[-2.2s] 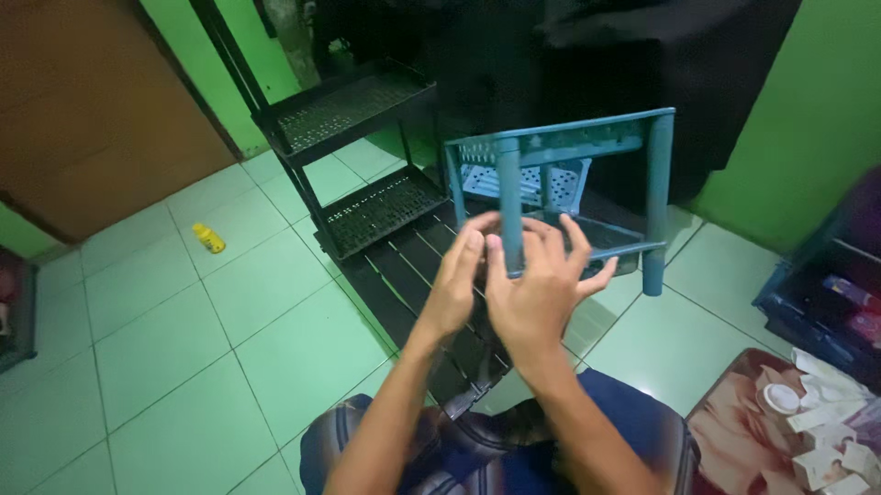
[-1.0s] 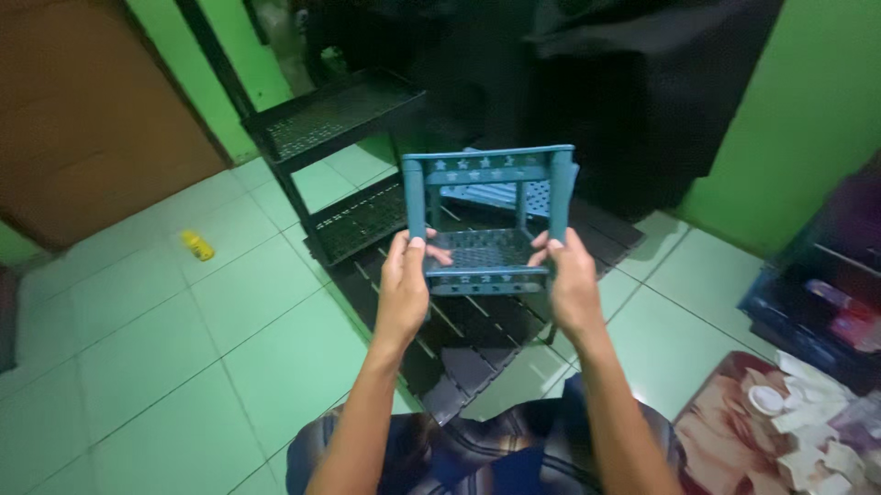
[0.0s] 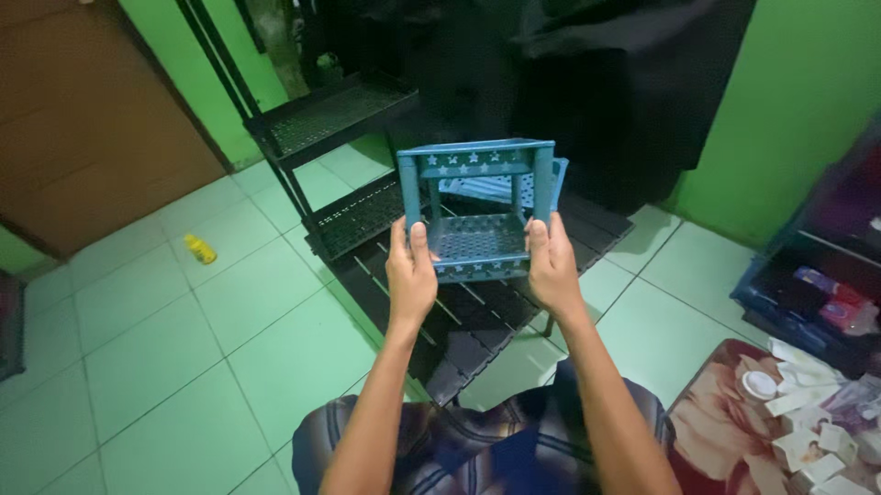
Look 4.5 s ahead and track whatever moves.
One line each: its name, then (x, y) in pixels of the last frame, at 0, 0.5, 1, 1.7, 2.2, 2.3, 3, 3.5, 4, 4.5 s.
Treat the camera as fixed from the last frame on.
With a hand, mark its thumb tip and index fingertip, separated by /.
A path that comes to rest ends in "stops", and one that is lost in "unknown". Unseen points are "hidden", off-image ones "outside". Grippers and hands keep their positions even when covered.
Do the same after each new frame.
blue plastic tray with long legs: (476, 159) (476, 160) (485, 163) (480, 172) (528, 158) (531, 156) (527, 143) (581, 162) (521, 187) (457, 231)
blue plastic tray with short feet: (478, 245) (477, 245) (478, 248) (479, 255) (479, 256) (479, 256) (475, 255) (482, 254) (505, 255) (505, 255)
left hand: (418, 224)/(419, 215) (422, 230)/(422, 221) (429, 239)/(429, 229) (438, 265)/(431, 247) (479, 299)/(452, 280) (483, 302)/(459, 289) (489, 305)/(470, 305) (504, 317)/(497, 302) (458, 268)/(419, 251) (396, 260)/(377, 248)
right hand: (536, 224)/(526, 230) (539, 220)/(524, 218) (549, 217)/(536, 221) (530, 184)/(547, 170) (605, 170)/(610, 165) (610, 171)/(616, 166) (628, 186)/(623, 182) (666, 219)/(640, 210) (599, 241)/(569, 240) (547, 268)/(527, 278)

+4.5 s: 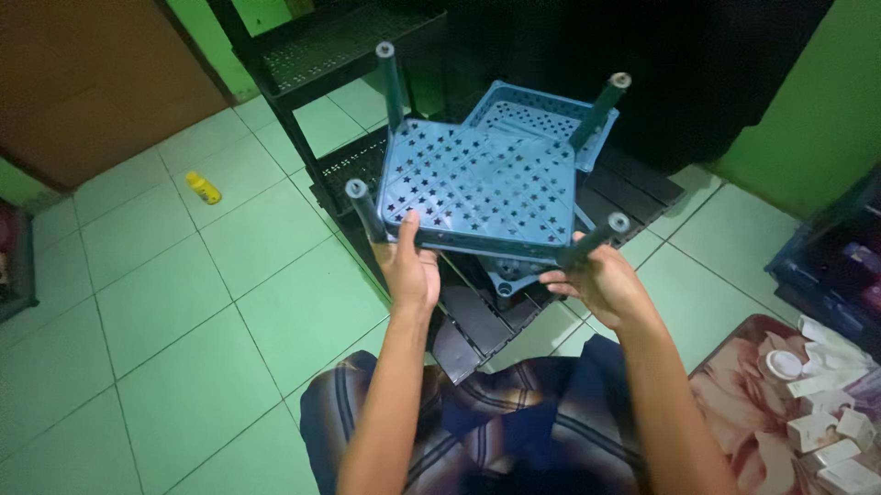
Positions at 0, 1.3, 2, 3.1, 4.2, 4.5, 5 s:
blue plastic tray with long legs: (480, 186) (394, 251) (409, 227) (376, 237) (375, 255) (398, 269) (443, 272)
blue plastic tray with short feet: (523, 267) (523, 267) (523, 267) (523, 267) (535, 242) (551, 224) (557, 177)
blue plastic tray holding loose rods: (540, 121) (541, 126) (538, 119) (571, 161) (551, 182) (562, 165) (574, 129)
left hand: (410, 216)/(389, 201) (319, 295)/(318, 278) (338, 264)/(332, 248) (301, 285)/(298, 268) (298, 302)/(295, 282) (324, 310)/(320, 293) (372, 302)/(362, 284)
right hand: (581, 233)/(556, 242) (597, 156)/(605, 184) (581, 155)/(593, 162) (644, 200)/(645, 212) (607, 229)/(578, 222) (621, 212)/(594, 204) (629, 176)/(605, 166)

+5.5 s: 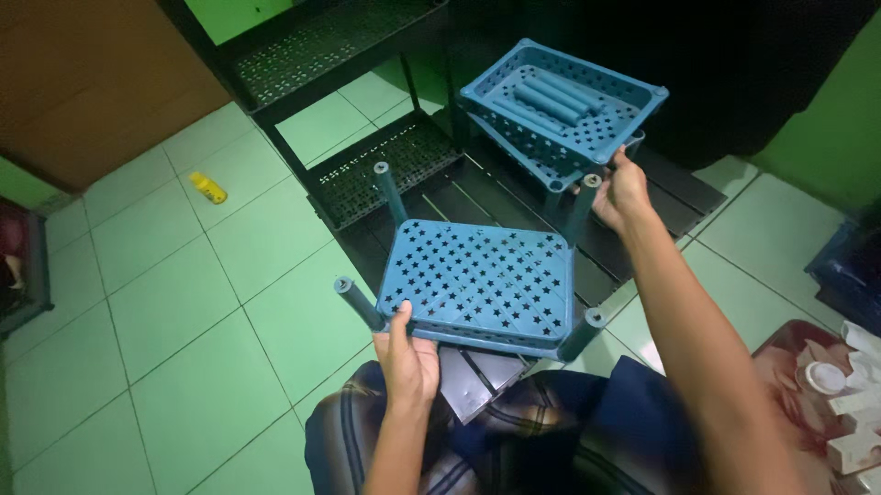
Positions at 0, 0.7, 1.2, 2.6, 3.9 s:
blue plastic tray with long legs: (479, 283) (460, 252) (422, 218) (460, 227) (493, 304)
left hand: (406, 306)/(393, 285) (398, 275)/(354, 263) (436, 243)/(373, 211) (465, 210)/(456, 174) (491, 168)/(491, 172)
right hand: (620, 146)/(591, 142) (653, 174)/(606, 194) (633, 183)/(594, 194) (624, 179)/(593, 173) (539, 168)/(559, 193)

